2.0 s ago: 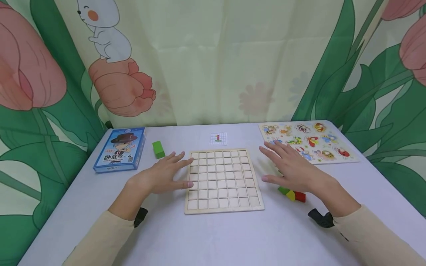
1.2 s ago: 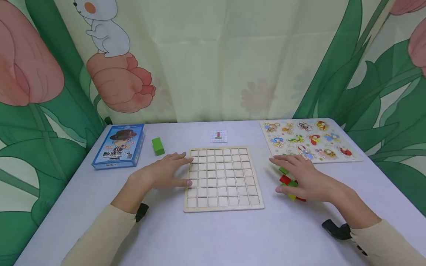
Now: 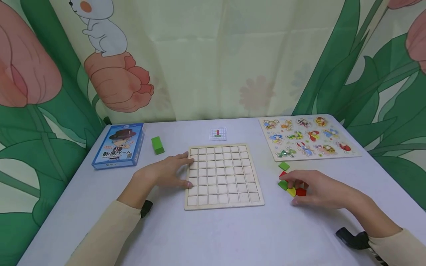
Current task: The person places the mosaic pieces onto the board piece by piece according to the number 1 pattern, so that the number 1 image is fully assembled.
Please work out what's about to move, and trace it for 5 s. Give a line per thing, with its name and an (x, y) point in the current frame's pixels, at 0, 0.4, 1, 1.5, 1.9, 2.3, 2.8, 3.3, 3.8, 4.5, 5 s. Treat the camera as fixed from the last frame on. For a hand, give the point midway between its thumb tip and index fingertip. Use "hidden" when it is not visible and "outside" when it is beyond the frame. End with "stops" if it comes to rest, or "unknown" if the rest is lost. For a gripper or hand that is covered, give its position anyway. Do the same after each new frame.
yellow square mosaic tile: (292, 192) (292, 193) (289, 193) (286, 186) (276, 177) (267, 168) (249, 154) hidden hidden hidden (210, 153)
right hand: (289, 193) (290, 193) (291, 198) (286, 189) (281, 182) (269, 170) (252, 156) (231, 150) (218, 149) (209, 151) (211, 154)

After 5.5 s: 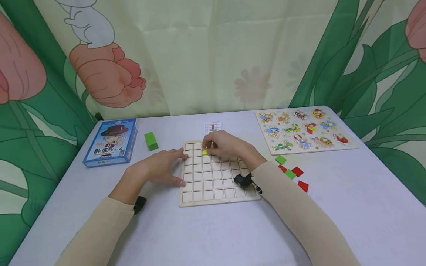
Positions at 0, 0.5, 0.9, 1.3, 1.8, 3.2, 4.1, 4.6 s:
right hand: (208, 151) (208, 153) (207, 152) (209, 151) (222, 153) (268, 158) (285, 163) (294, 170)

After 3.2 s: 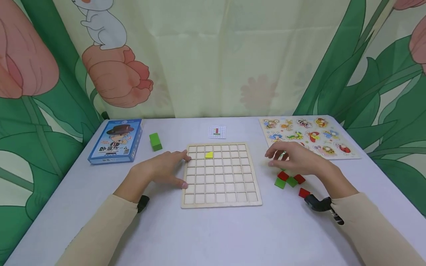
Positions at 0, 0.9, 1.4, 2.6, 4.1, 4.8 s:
red square mosaic tile: (300, 179) (300, 179) (300, 179) (300, 179) (299, 170) (287, 162)
right hand: (271, 163) (288, 169) (297, 176) (307, 184) (301, 172) (288, 165)

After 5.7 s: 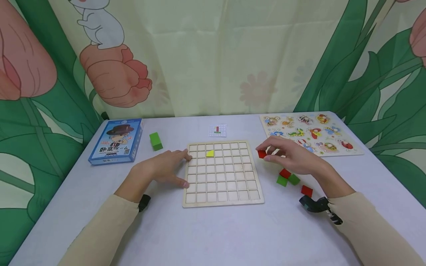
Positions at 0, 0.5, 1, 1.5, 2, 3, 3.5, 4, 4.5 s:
red square mosaic tile: (262, 154) (250, 144) (238, 141) (229, 140) (223, 143) (220, 152) stops
right hand: (264, 155) (253, 146) (239, 142) (230, 143) (225, 144) (221, 150) (220, 151) (219, 153) (215, 155)

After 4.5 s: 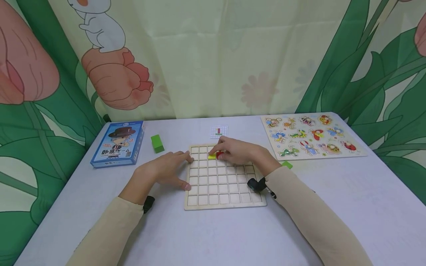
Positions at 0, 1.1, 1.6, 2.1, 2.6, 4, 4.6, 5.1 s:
right hand: (216, 157) (224, 157) (232, 156) (240, 157) (252, 158) (281, 172) (290, 174) (299, 181)

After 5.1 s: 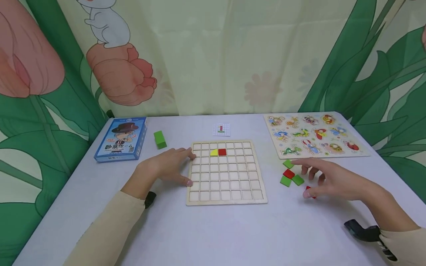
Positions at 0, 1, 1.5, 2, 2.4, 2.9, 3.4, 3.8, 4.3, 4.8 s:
red square mosaic tile: (311, 192) (311, 192) (309, 190) (305, 176) (296, 169) (283, 161) (270, 157) (261, 156) (251, 153) (238, 150)
right hand: (300, 180) (305, 187) (310, 189) (308, 179) (298, 172) (284, 165) (273, 161) (263, 160) (252, 157) (240, 152)

